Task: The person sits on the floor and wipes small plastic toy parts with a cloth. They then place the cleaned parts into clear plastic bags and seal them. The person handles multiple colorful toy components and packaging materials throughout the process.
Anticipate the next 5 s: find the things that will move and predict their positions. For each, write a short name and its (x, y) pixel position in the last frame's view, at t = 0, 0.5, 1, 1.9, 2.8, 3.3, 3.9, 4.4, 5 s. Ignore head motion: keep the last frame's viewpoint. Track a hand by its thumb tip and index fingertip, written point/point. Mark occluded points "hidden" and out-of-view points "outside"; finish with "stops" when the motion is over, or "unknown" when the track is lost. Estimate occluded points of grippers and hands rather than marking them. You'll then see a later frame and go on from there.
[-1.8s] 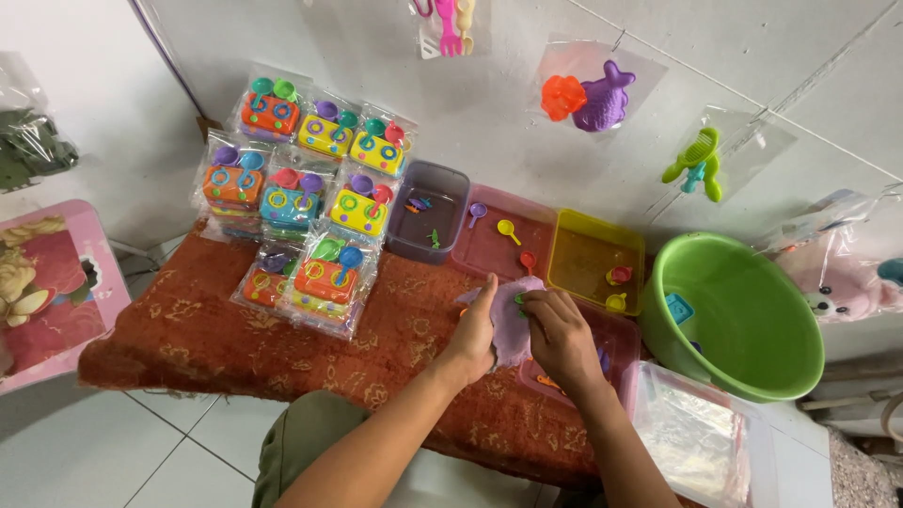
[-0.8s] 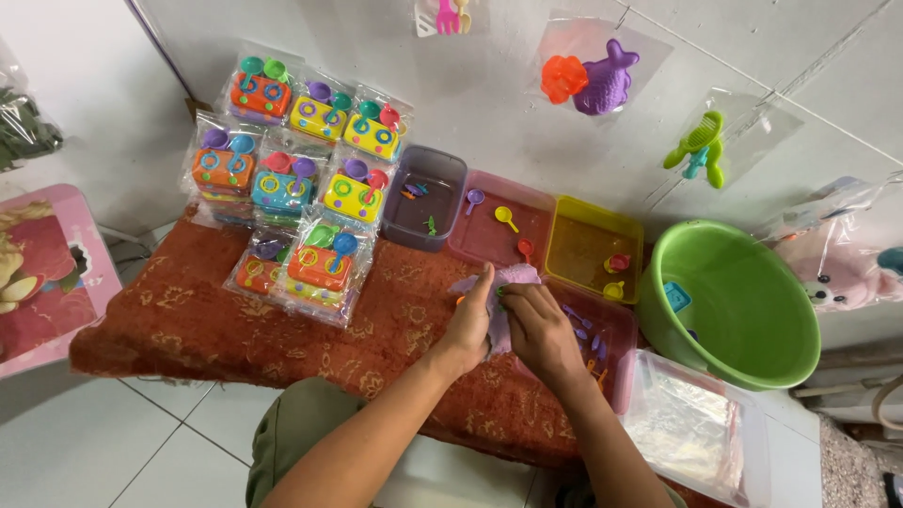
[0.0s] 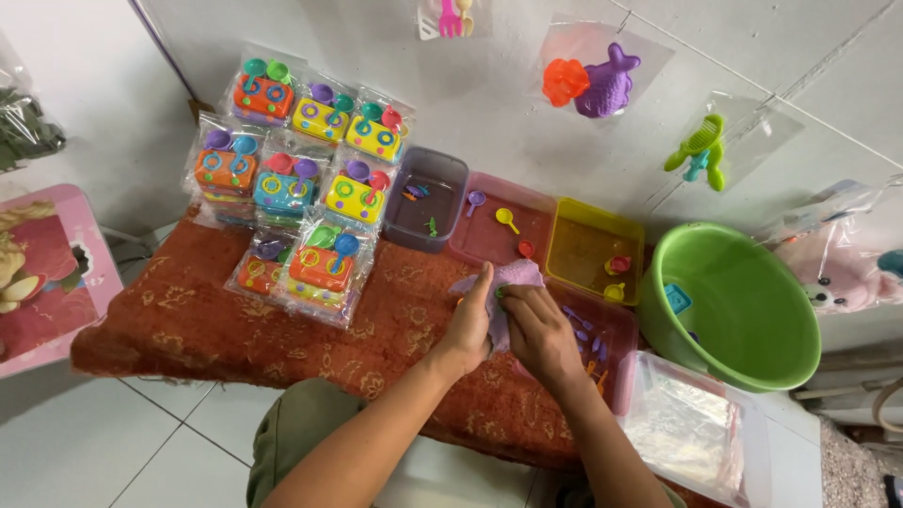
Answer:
pair of green toy vegetables: (501, 292) (514, 284) (501, 295) (494, 312) (493, 306) (484, 296) (485, 293) stops
left hand: (499, 253)/(519, 272) (498, 254)/(520, 273) (479, 255)/(511, 271) (505, 251)/(504, 271) (498, 248)/(503, 274) (483, 258)/(502, 276) (486, 247)/(489, 270) (486, 245)/(485, 264) (468, 260)/(492, 267)
right hand: (509, 301)/(500, 305) (522, 290)/(515, 293) (532, 286)/(543, 279) (498, 305)/(497, 302) (510, 304)/(507, 297) (493, 318)/(490, 313) (493, 313)/(491, 310) (506, 306)/(504, 302) (539, 288)/(533, 284)

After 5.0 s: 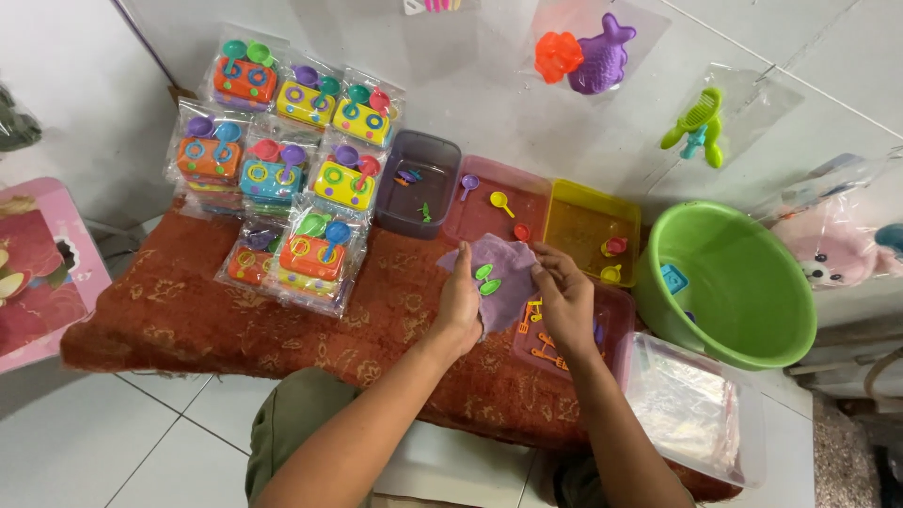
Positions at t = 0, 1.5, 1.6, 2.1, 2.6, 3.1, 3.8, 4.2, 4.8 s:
purple and white cloth: (501, 279) (477, 254) (487, 254) (452, 232) (425, 219) (425, 222) (433, 228) (495, 278) (503, 283)
pair of green toy vegetables: (487, 279) hidden hidden (483, 308) stops
small green toy food piece: (425, 212) (425, 212) (425, 212) (425, 212) (416, 198) (450, 203) (520, 213) (515, 269) (517, 278)
left hand: (461, 244)/(486, 251) (495, 229)/(505, 250) (493, 269)/(509, 262) (460, 255)/(473, 248) (428, 236)/(443, 219) (427, 233)/(443, 227) (418, 197)/(444, 228) (491, 218)/(517, 236) (496, 234)/(514, 258)
right hand: (534, 272)/(528, 267) (484, 288)/(491, 283) (477, 274)/(481, 269) (419, 198)/(420, 195) (424, 202)/(425, 193) (425, 215)/(423, 211) (521, 222)/(534, 214) (522, 277)/(533, 266) (515, 280)/(510, 273)

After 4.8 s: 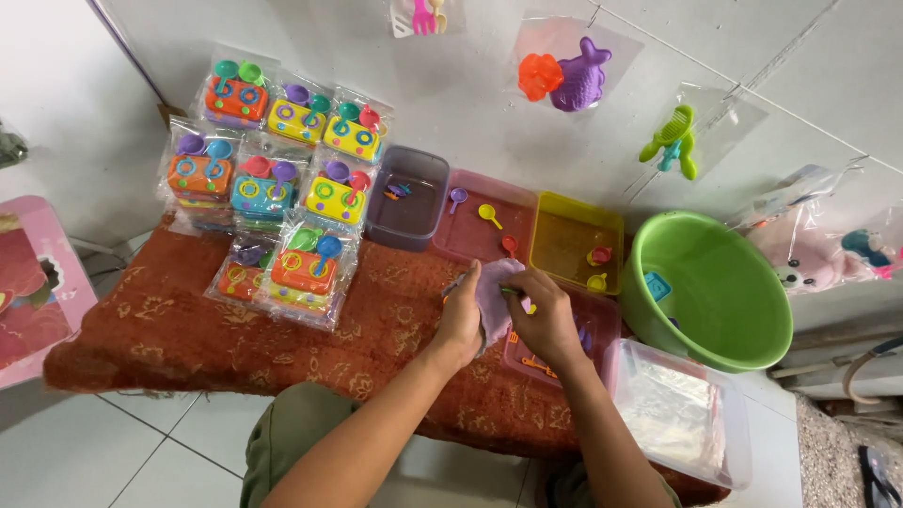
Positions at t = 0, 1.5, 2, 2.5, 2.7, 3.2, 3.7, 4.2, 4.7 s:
purple and white cloth: (495, 294) (492, 294) (488, 287) (458, 267) (461, 266) (469, 273) (500, 275) (491, 276) (490, 288)
small green toy food piece: (508, 289) (501, 289) (497, 325) (493, 359) stops
bunch of orange toy utensils: (545, 353) (545, 353) (545, 353) (545, 353) (545, 353) (545, 353) (553, 291) (503, 314) (490, 282)
left hand: (488, 246)/(505, 269) (495, 246)/(500, 272) (484, 250)/(496, 272) (451, 231)/(452, 241) (450, 235)/(453, 243) (457, 240)/(464, 250) (492, 241)/(507, 254) (507, 280)/(505, 299) (481, 261)/(476, 262)
right hand: (506, 291)/(501, 284) (502, 289)/(499, 281) (491, 301)/(489, 294) (549, 305)/(542, 296) (565, 328)/(558, 325) (549, 348)/(548, 341) (555, 297)/(562, 288) (507, 291)/(516, 282) (516, 312)/(513, 303)

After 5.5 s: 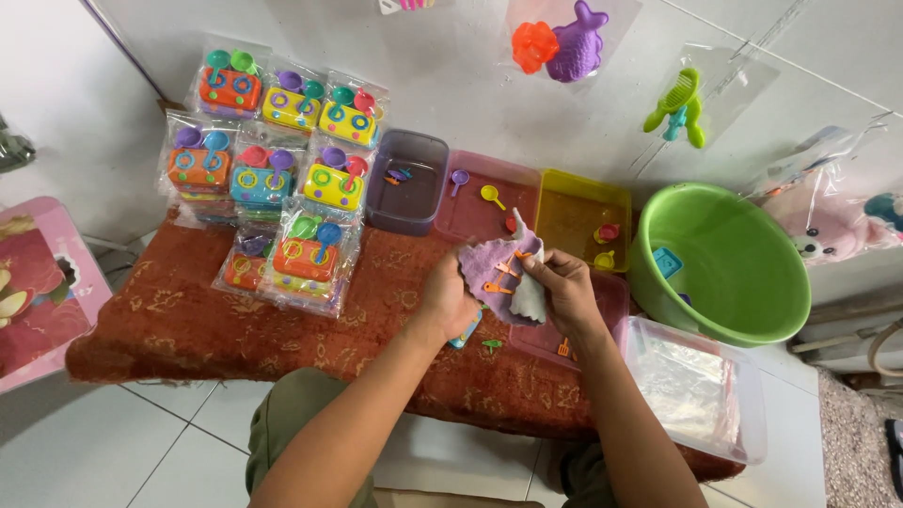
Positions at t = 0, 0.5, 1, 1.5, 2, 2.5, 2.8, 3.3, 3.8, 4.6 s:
purple and white cloth: (505, 274) (498, 269) (504, 280) (503, 278) (503, 275) (509, 260) (508, 253) (511, 258) (510, 263) (507, 253)
left hand: (474, 240)/(485, 248) (493, 251)/(489, 246) (508, 270)/(500, 260) (503, 272)/(504, 271) (506, 264)/(502, 264) (511, 266)/(504, 263) (505, 262)/(501, 258) (505, 270)/(503, 261) (507, 274)/(499, 267) (506, 273)/(494, 258)
right hand: (528, 261)/(536, 268) (522, 269)/(518, 266) (518, 263)/(515, 271) (513, 268)/(516, 270) (518, 261)/(522, 272) (515, 266)/(522, 271) (517, 259)/(514, 265) (526, 257)/(523, 264) (514, 266)/(522, 271) (531, 249)/(526, 274)

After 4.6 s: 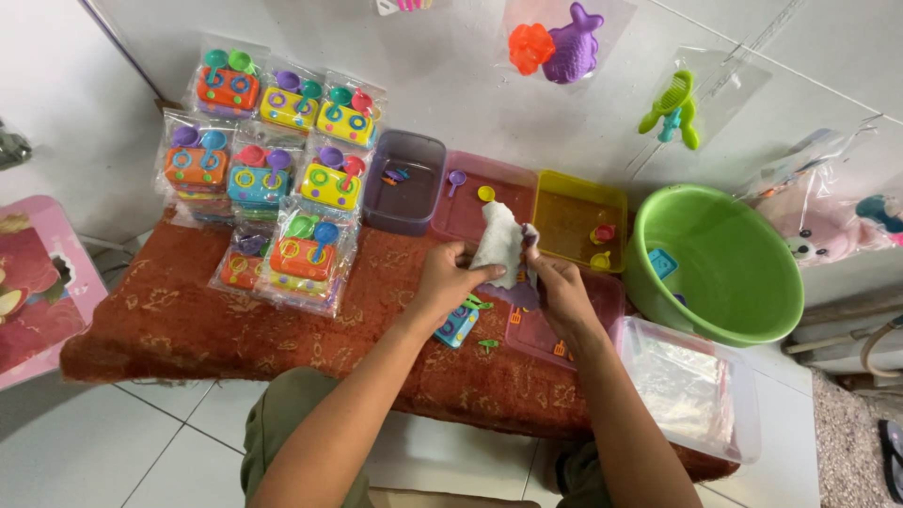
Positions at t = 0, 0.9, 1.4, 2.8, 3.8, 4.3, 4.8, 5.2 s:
purple and white cloth: (504, 251) (507, 247) (515, 251) (488, 264) (405, 285) (398, 251) (395, 282) (395, 282)
clear plastic bag: hidden hidden hidden hidden hidden hidden (524, 340) (472, 271)
left hand: (502, 271)/(491, 256) (498, 271)/(496, 262) (501, 267)/(496, 266) (491, 253)/(474, 287) (421, 266)/(403, 267) (439, 272)/(423, 252) (516, 339)/(523, 300) (463, 255)/(463, 246)
right hand: (527, 247)/(522, 272) (509, 270)/(513, 269) (517, 266)/(523, 269) (522, 253)/(501, 251) (541, 278)/(540, 272) (641, 339)/(641, 335) (537, 321)/(535, 316) (489, 310)/(478, 300)

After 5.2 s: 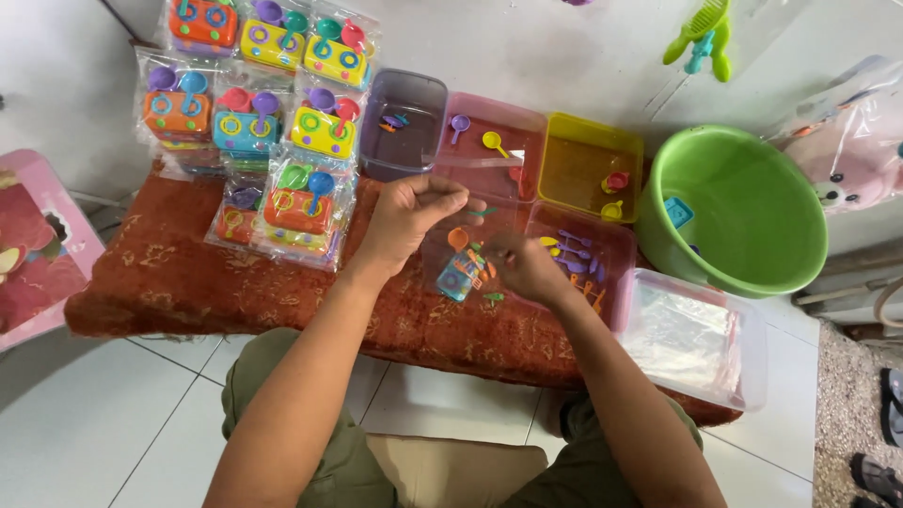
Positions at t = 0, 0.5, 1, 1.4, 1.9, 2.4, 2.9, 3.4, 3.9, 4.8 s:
clear plastic bag: (477, 219) (441, 214) (458, 235) (485, 264) (497, 262) (495, 274) (516, 263) (527, 249) (499, 264) (547, 226)
blue toy stove: (459, 278) (446, 278) (508, 218) (567, 200) (548, 225) (544, 239) (531, 241) (535, 231) (519, 245) (540, 220)
left hand: (468, 201)/(468, 192) (453, 188)/(452, 176) (478, 212)/(475, 207) (518, 250)/(516, 242) (528, 252)/(529, 245) (529, 255)/(529, 247) (532, 245)/(533, 230) (525, 208)/(524, 192) (514, 215)/(523, 218) (517, 270)/(522, 244)
right hand: (495, 261)/(483, 251) (455, 284)/(441, 260) (519, 210)/(529, 204) (604, 193)/(600, 180) (569, 215)/(567, 204) (551, 232)/(551, 207) (542, 234)/(549, 219) (549, 222)/(567, 186) (539, 223)/(542, 205) (567, 209)/(571, 208)

